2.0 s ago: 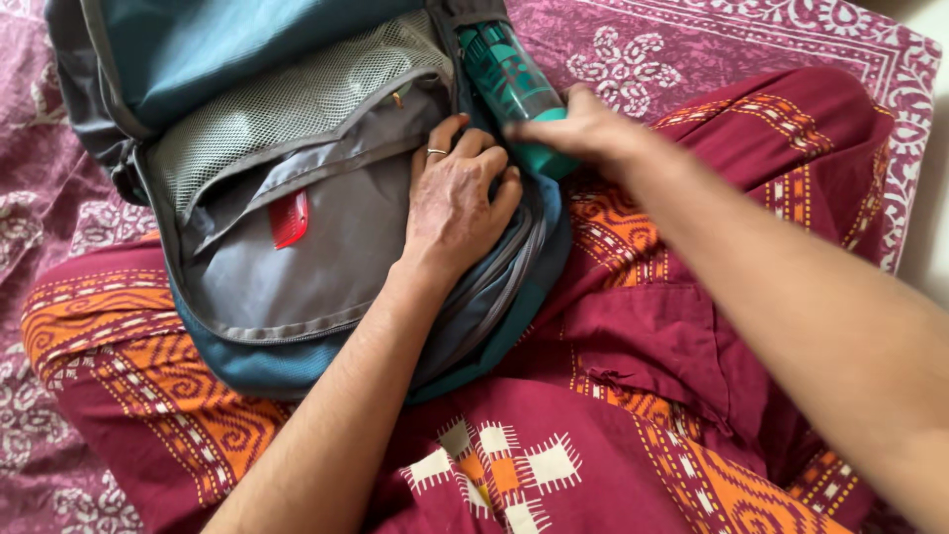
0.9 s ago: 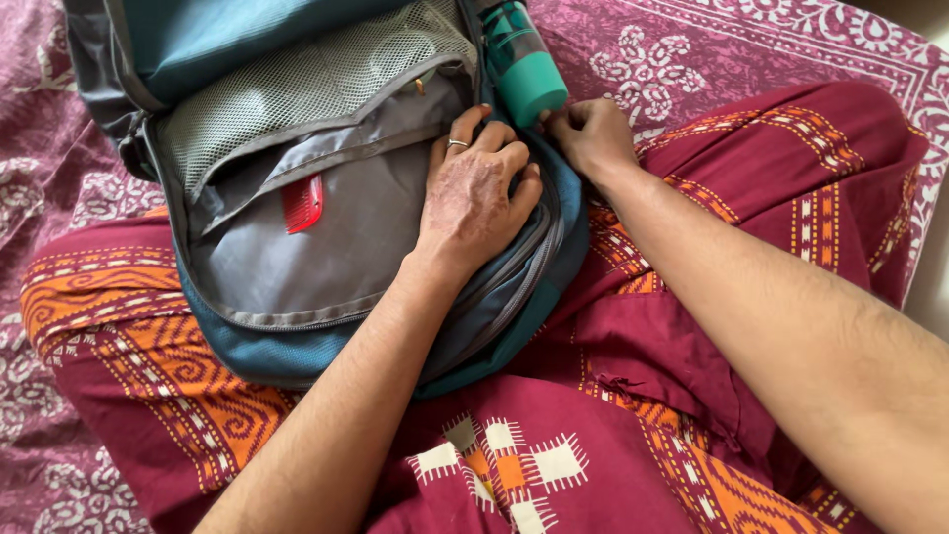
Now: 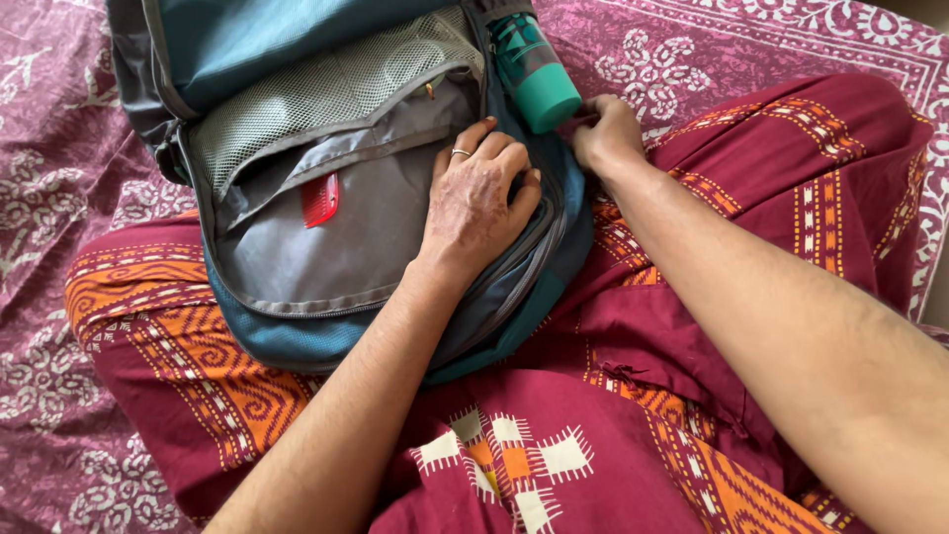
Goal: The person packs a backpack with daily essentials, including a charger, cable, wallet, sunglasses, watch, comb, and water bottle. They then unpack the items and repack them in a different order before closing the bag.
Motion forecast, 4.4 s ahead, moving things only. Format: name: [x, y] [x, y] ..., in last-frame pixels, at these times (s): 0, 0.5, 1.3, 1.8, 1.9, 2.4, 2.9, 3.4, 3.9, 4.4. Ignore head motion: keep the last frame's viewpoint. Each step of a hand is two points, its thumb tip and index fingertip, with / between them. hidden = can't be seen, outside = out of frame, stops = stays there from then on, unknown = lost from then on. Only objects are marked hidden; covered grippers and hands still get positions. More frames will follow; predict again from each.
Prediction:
blue and teal backpack: [353, 160] [356, 158] [367, 153] [376, 156] [369, 157] [365, 158] [361, 153] [364, 158] [377, 155] [383, 171]
left hand: [535, 176]/[524, 168] [338, 26]/outside [93, 66]/[168, 82] [147, 128]/[145, 126] [157, 132]/[148, 112] [176, 142]/[170, 133] [181, 149]/[179, 170] [193, 174]/[196, 201] [205, 217]/[205, 239] [223, 255]/[212, 282]
right hand: [572, 129]/[572, 114] [553, 117]/[573, 109] [579, 102]/[588, 77] [590, 71]/[568, 99] [582, 75]/[562, 102] [527, 130]/[526, 124] [529, 138]/[531, 131] [532, 144]/[559, 107] [289, 329]/[261, 276] [234, 235]/[253, 260]

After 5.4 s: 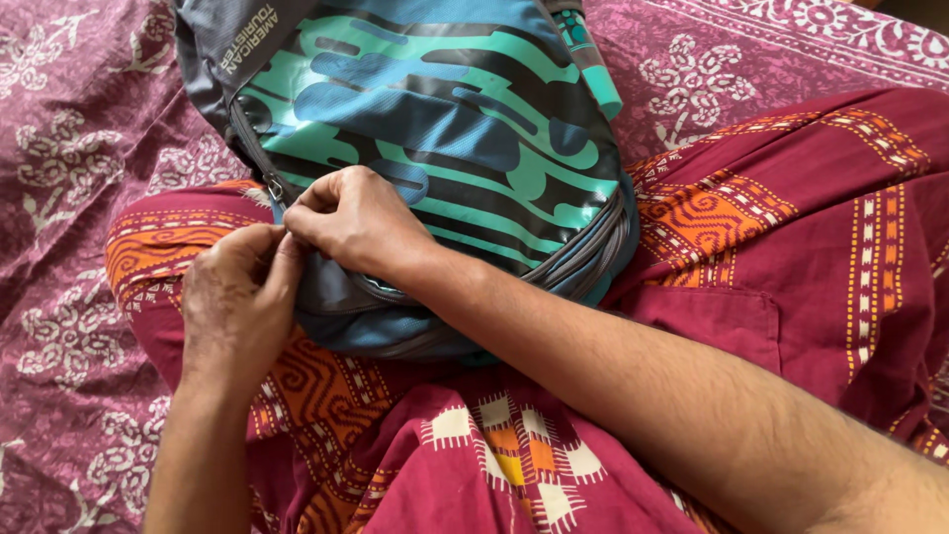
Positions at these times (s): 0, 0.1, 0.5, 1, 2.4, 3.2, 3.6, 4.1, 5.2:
blue and teal backpack: [418, 148] [415, 148] [417, 145] [413, 145] [408, 130] [413, 130] [417, 133] [417, 120] [420, 113]
left hand: [295, 239]/[292, 246] [294, 236]/[291, 251] [304, 231]/[295, 249] [248, 150]/[238, 192] [249, 117]/[243, 163] [377, 272]/[363, 242] [390, 295]/[378, 268] [379, 285]/[350, 281] [569, 223]/[524, 185]
right hand: [290, 219]/[302, 229] [287, 215]/[297, 232] [283, 208]/[296, 228] [283, 216]/[306, 230] [482, 349]/[504, 330] [454, 297]/[460, 290] [419, 294]/[449, 288] [462, 294]/[508, 291] [623, 168]/[639, 167]

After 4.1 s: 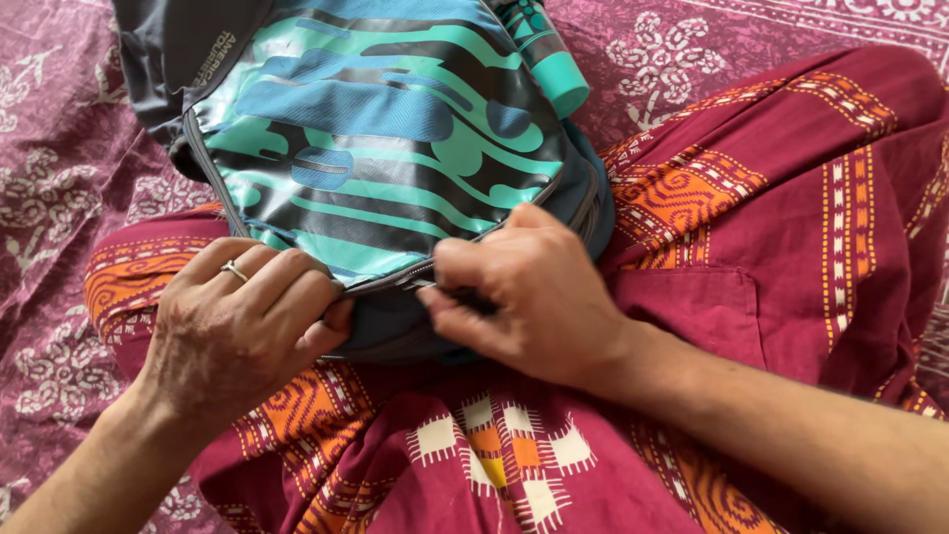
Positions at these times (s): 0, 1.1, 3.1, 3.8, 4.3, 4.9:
left hand: [347, 304]/[317, 303] [532, 229]/[485, 195] [550, 216]/[528, 218] [509, 141]/[476, 71] [506, 154]/[468, 51] [508, 153]/[471, 48]
right hand: [426, 307]/[471, 300] [582, 170]/[598, 167] unknown

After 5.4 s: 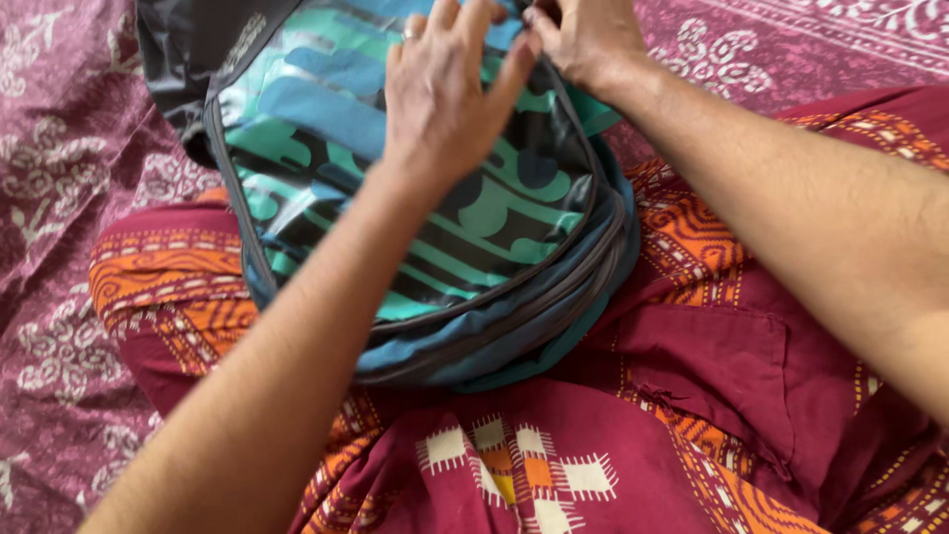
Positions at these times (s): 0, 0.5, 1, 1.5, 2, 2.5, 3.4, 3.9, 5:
left hand: [532, 51]/[495, 17] [539, 23]/[523, 6] [536, 32]/outside [538, 40]/outside [532, 50]/[514, 6] [524, 135]/[535, 88] [487, 285]/[460, 274] [475, 290]/[455, 283] [381, 317]/[373, 305]
right hand: [520, 9]/[542, 3] [537, 36]/[553, 38] [583, 126]/[593, 125] [600, 232]/[616, 229] [483, 372]/[502, 355] [465, 372]/[485, 351] [483, 277]/[502, 254] [511, 277]/[499, 254] [505, 250]/[511, 239]

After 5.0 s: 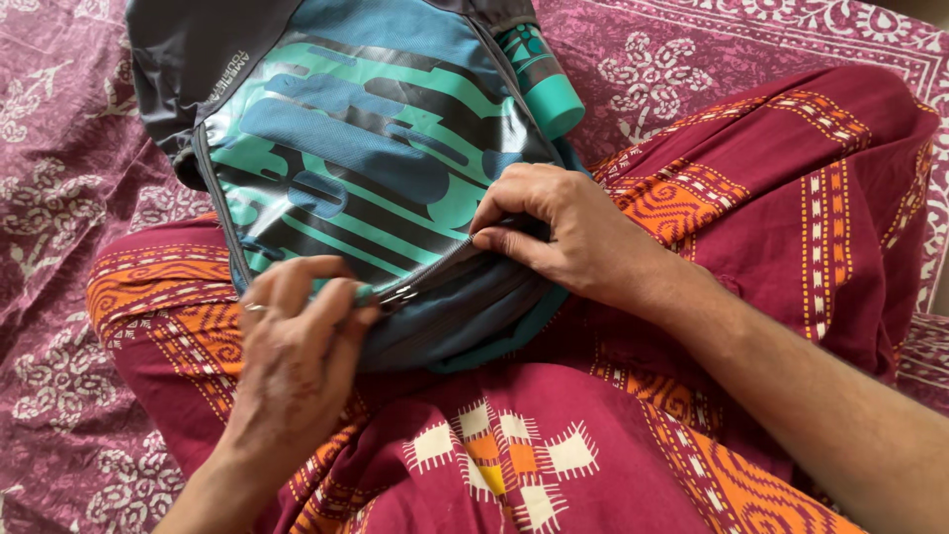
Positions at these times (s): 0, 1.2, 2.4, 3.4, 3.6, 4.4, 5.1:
blue and teal backpack: [363, 156] [365, 158] [363, 151] [363, 162] [362, 154] [361, 162] [371, 176]
left hand: [366, 310]/[359, 298] [233, 330]/[223, 334] [171, 152]/[159, 161] [174, 175]/[162, 157] [215, 195]/[180, 173] [225, 194]/[218, 178] [217, 180]/[217, 152]
right hand: [477, 242]/[482, 232] [409, 302]/[402, 284] [324, 325]/[349, 294] [370, 327]/[376, 306] [376, 317]/[373, 296] [467, 275]/[432, 212] [490, 110]/[480, 66]

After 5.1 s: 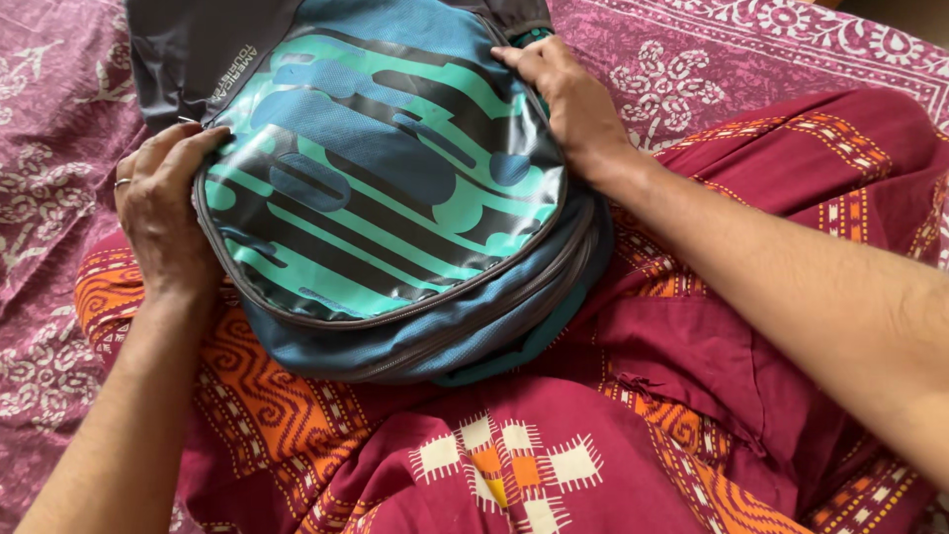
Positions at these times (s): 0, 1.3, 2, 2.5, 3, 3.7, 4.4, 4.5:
pale green hair tie: hidden [449, 70] [449, 70] [449, 70] [449, 70] [457, 80] [478, 103] [480, 112]
left hand: [218, 164]/[218, 134] [182, 77]/[184, 126] [363, 149]/[334, 119] [403, 148]/[379, 99] [437, 136]/[411, 73] [440, 120]/[417, 91] [435, 108]/[418, 85] [433, 108]/[418, 83]
right hand: [504, 96]/[496, 48] [488, 5]/[502, 20] [464, 117]/[484, 86] [463, 142]/[491, 90] [456, 103]/[461, 111] [460, 95]/[472, 125] [484, 116]/[495, 139] [489, 128]/[498, 151]

